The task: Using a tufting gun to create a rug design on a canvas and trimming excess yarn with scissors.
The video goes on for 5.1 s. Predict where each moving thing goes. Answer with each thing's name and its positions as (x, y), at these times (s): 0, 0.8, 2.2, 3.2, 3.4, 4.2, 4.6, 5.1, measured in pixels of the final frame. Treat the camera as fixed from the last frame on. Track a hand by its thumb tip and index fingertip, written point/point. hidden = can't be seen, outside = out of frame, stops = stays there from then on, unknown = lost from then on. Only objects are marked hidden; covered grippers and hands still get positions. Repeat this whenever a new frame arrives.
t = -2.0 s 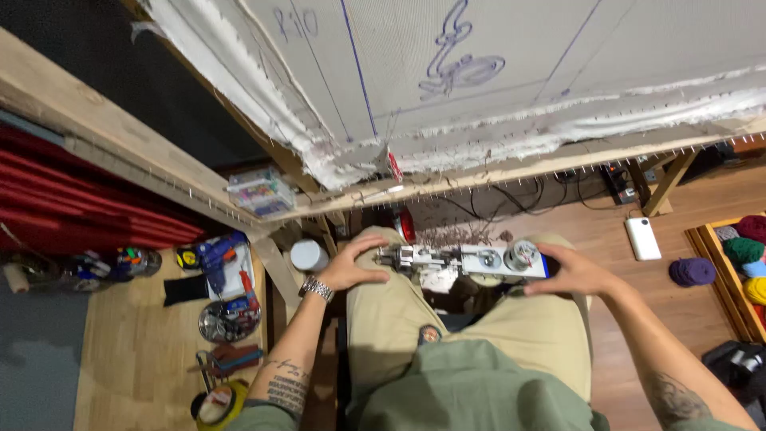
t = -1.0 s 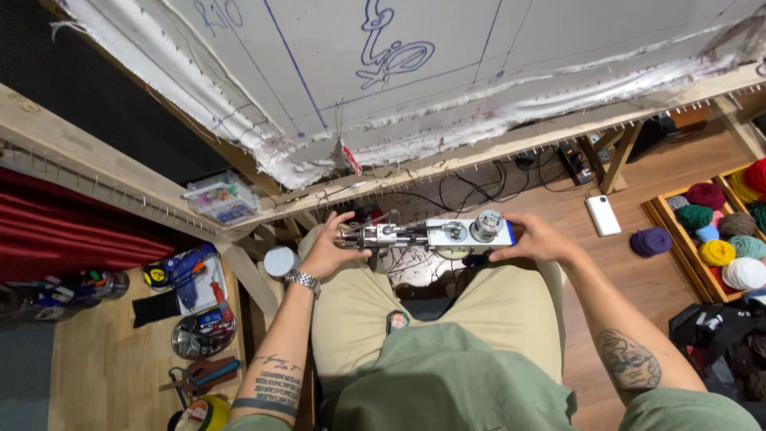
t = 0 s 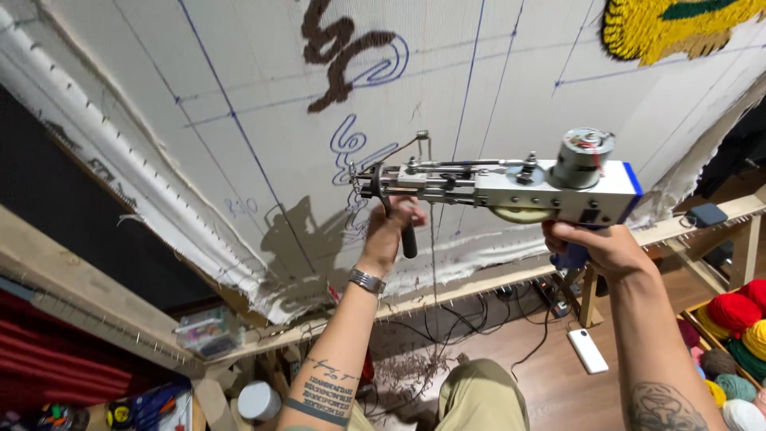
silver and blue tufting gun: (521, 192) (540, 143) (568, 147) (553, 142) (546, 140) (576, 167) (576, 170) (561, 153)
left hand: (407, 208)/(420, 205) (439, 173)/(441, 162) (448, 147)/(450, 143) (442, 147)/(443, 140) (438, 144)/(442, 138) (453, 171)/(463, 179) (452, 186)/(454, 194) (442, 160)/(452, 163)
right hand: (555, 232)/(559, 218) (576, 181)/(573, 186) (554, 236)/(544, 218) (538, 229)/(528, 213) (535, 227)/(524, 214) (570, 256)/(556, 232) (573, 261)/(559, 234) (559, 244)/(544, 223)

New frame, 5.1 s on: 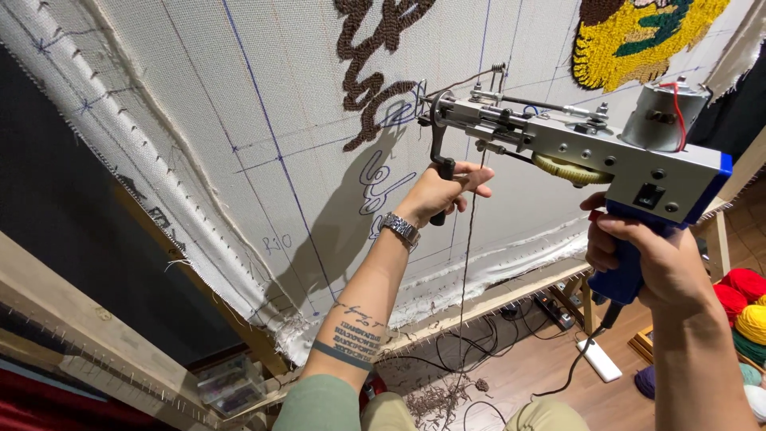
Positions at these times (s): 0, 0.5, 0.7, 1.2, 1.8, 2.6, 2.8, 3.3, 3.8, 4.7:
silver and blue tufting gun: (589, 153) (585, 149) (584, 149) (578, 152) (556, 154) (505, 151) (498, 146) (497, 147) (499, 145) (501, 136)
left hand: (488, 172)/(490, 175) (489, 166)/(489, 175) (487, 168)/(488, 174) (487, 171)/(486, 176) (479, 168)/(479, 167) (451, 151)/(450, 151) (451, 147)/(450, 143) (447, 141)/(448, 136) (449, 138)/(448, 135) (453, 138)/(450, 134)
right hand: (603, 220)/(585, 208) (598, 219)/(582, 206) (598, 219)/(580, 207) (592, 219)/(576, 210) (567, 216)/(556, 209) (507, 197)/(506, 196) (506, 193)/(505, 193) (514, 201)/(514, 190) (521, 198)/(522, 186) (523, 194)/(530, 187)

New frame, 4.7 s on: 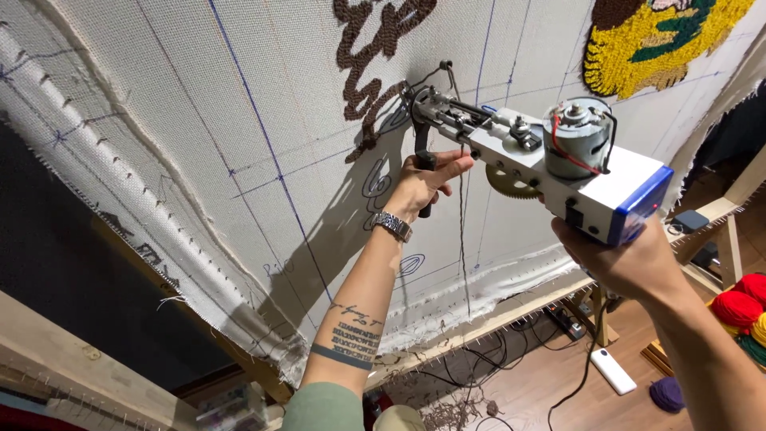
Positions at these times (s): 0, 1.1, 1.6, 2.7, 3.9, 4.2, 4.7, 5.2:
silver and blue tufting gun: (529, 162) (527, 160) (525, 159) (527, 163) (628, 158) (643, 178) (637, 222) (629, 237)
left hand: (472, 163)/(467, 156) (463, 160)/(467, 149) (460, 156)/(462, 147) (459, 153)/(455, 159) (502, 182)/(525, 167) (514, 186)/(526, 182) (421, 144)/(404, 111) (423, 148)/(410, 115)
right hand: (559, 230)/(567, 222) (615, 232)/(603, 204) (602, 225)/(602, 202) (612, 227)/(573, 153) (748, 195)/(729, 186) (647, 243)/(643, 225) (640, 285)/(638, 265) (635, 300)/(633, 277)

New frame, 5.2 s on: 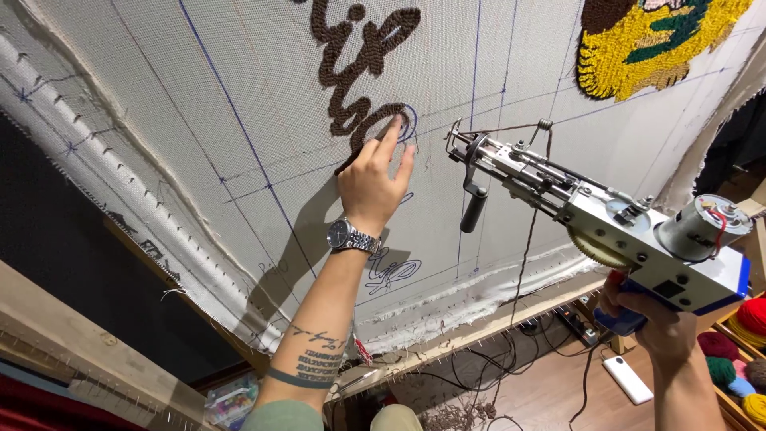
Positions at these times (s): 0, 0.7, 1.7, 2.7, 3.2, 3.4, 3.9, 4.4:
silver and blue tufting gun: (616, 233) (608, 239) (629, 248) (620, 249) (609, 238) (599, 223) (599, 207) (591, 206)
left hand: (411, 149)/(398, 118) (411, 146)/(394, 112) (415, 128)/(408, 127) (414, 126)/(410, 125) (446, 195)/(441, 213) (482, 218)/(477, 189) (498, 208)/(500, 208) (498, 215)/(500, 205)
right hand: (621, 296)/(620, 274) (615, 302)/(612, 278) (636, 312)/(629, 292) (633, 318)/(624, 294) (618, 307)/(620, 309) (610, 295)/(609, 269) (617, 291)/(594, 250) (609, 293)/(587, 246)

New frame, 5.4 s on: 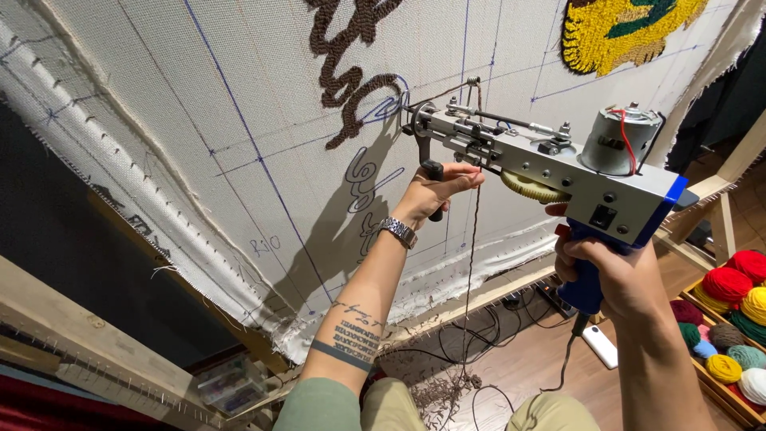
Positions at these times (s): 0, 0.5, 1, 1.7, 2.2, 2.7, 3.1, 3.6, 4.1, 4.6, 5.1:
silver and blue tufting gun: (554, 174) (538, 172) (486, 166) (485, 153) (496, 149) (556, 183) (588, 171) (595, 169) (584, 178) (564, 180) (548, 183)
left hand: (471, 178)/(475, 172) (467, 174)/(472, 168) (444, 160)/(439, 156) (443, 148)/(438, 145) (446, 140)/(447, 142) (476, 177)/(487, 174) (489, 157)/(499, 153) (386, 109)/(415, 112) (411, 125)/(416, 131) (424, 156)/(441, 150) (472, 183)/(470, 177)
right hand: (566, 245)/(549, 208) (549, 242)/(540, 207) (496, 234)/(498, 242) (483, 221)/(483, 232) (500, 215)/(490, 198) (567, 252)/(552, 216) (591, 250)/(573, 209) (601, 251)/(580, 214) (593, 253)/(579, 218) (575, 253)/(565, 216) (562, 252)/(551, 219)

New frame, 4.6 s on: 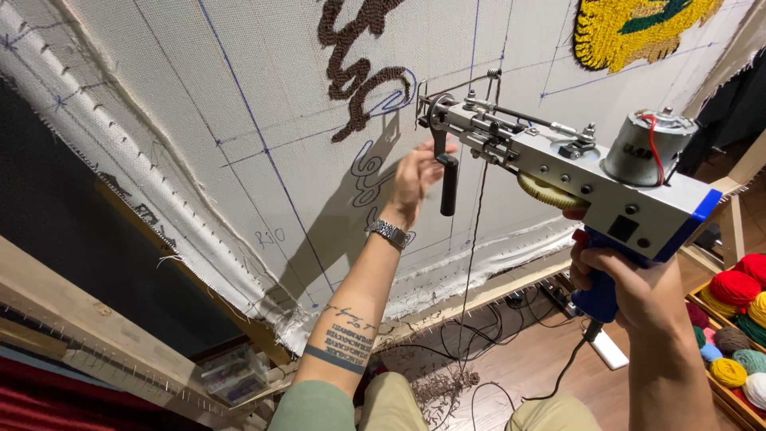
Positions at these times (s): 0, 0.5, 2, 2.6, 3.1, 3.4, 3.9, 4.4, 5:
silver and blue tufting gun: (572, 177) (556, 180) (550, 180) (539, 173) (500, 159) (501, 155) (499, 145) (501, 142) (504, 131)
left hand: (430, 150)/(447, 144) (478, 179)/(476, 173) (479, 176)/(473, 173) (477, 172)/(472, 170) (458, 157)/(449, 157) (456, 153)/(448, 153) (458, 142)/(448, 147) (456, 140)/(448, 139) (460, 127)/(456, 131)
right hand: (581, 251)/(572, 213) (568, 250)/(558, 217) (559, 250)/(550, 213) (549, 242)/(544, 207) (502, 219)/(502, 221) (501, 225)/(496, 214) (492, 203)/(494, 219) (504, 200)/(493, 190) (507, 193)/(497, 171)

